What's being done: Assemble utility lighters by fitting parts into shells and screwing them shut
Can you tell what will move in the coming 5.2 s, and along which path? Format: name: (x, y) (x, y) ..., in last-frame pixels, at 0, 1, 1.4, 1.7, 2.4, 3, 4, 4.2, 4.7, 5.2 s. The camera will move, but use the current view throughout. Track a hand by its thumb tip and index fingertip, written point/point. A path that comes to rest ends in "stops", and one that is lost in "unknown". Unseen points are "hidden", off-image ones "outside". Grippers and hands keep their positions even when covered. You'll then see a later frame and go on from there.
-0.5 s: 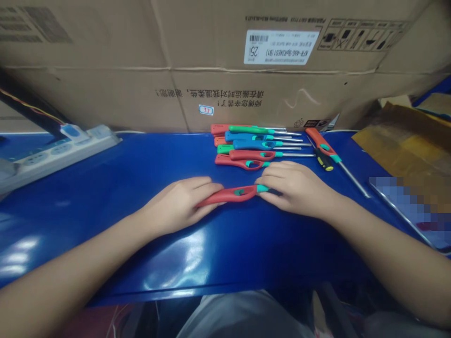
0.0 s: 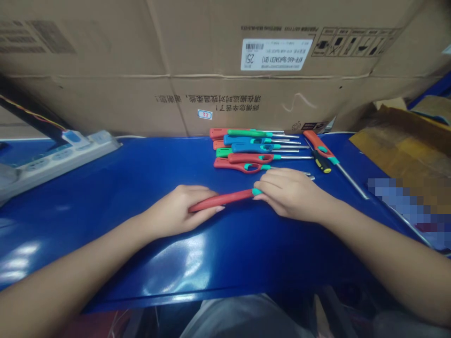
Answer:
red utility lighter: (240, 196) (251, 201) (253, 205) (253, 211) (245, 220) (267, 212) stops
black and yellow screwdriver: (318, 159) (318, 159) (318, 153) (339, 125) (181, 186) (256, 168) (250, 183) (253, 182) (257, 179) (253, 183)
tiny silver screw: hidden (178, 189) (178, 189) (178, 189) (186, 187) (230, 190) (226, 205) stops
left hand: (221, 210)/(220, 208) (222, 213)/(228, 196) (222, 215)/(228, 203) (223, 225)/(232, 210) (229, 237)/(234, 221) (239, 227)/(242, 199) (231, 222)/(234, 201) (230, 213)/(232, 205) (230, 211)/(232, 211) (230, 213)/(232, 213)
right hand: (256, 196)/(258, 193) (271, 200)/(276, 195) (314, 163)/(323, 155) (327, 123)/(322, 120) (213, 178)/(206, 177) (276, 138)/(269, 155) (273, 148)/(268, 168) (275, 146)/(270, 167) (278, 142)/(274, 164) (275, 147)/(272, 169)

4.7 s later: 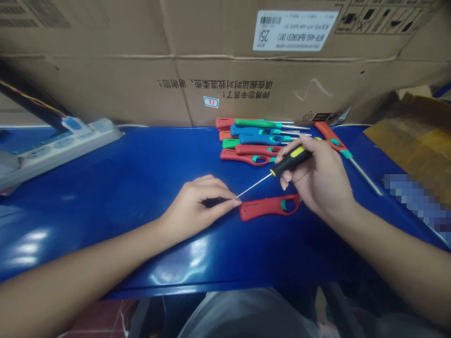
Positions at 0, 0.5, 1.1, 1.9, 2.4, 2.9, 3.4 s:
black and yellow screwdriver: (277, 170) (274, 174) (277, 175) (289, 176) (287, 180) stops
tiny silver screw: (235, 199) (235, 201) (238, 200) (236, 202) (246, 210) stops
left hand: (239, 204)/(241, 204) (239, 206)/(241, 206) (241, 206)/(242, 207) (243, 211)/(243, 196) (244, 221)/(248, 202) stops
right hand: (297, 130)/(289, 155) (293, 136)/(288, 160) (303, 140)/(290, 148) (276, 179)/(322, 148) (273, 188)/(301, 141) (270, 192)/(295, 148) (273, 189)/(299, 149)

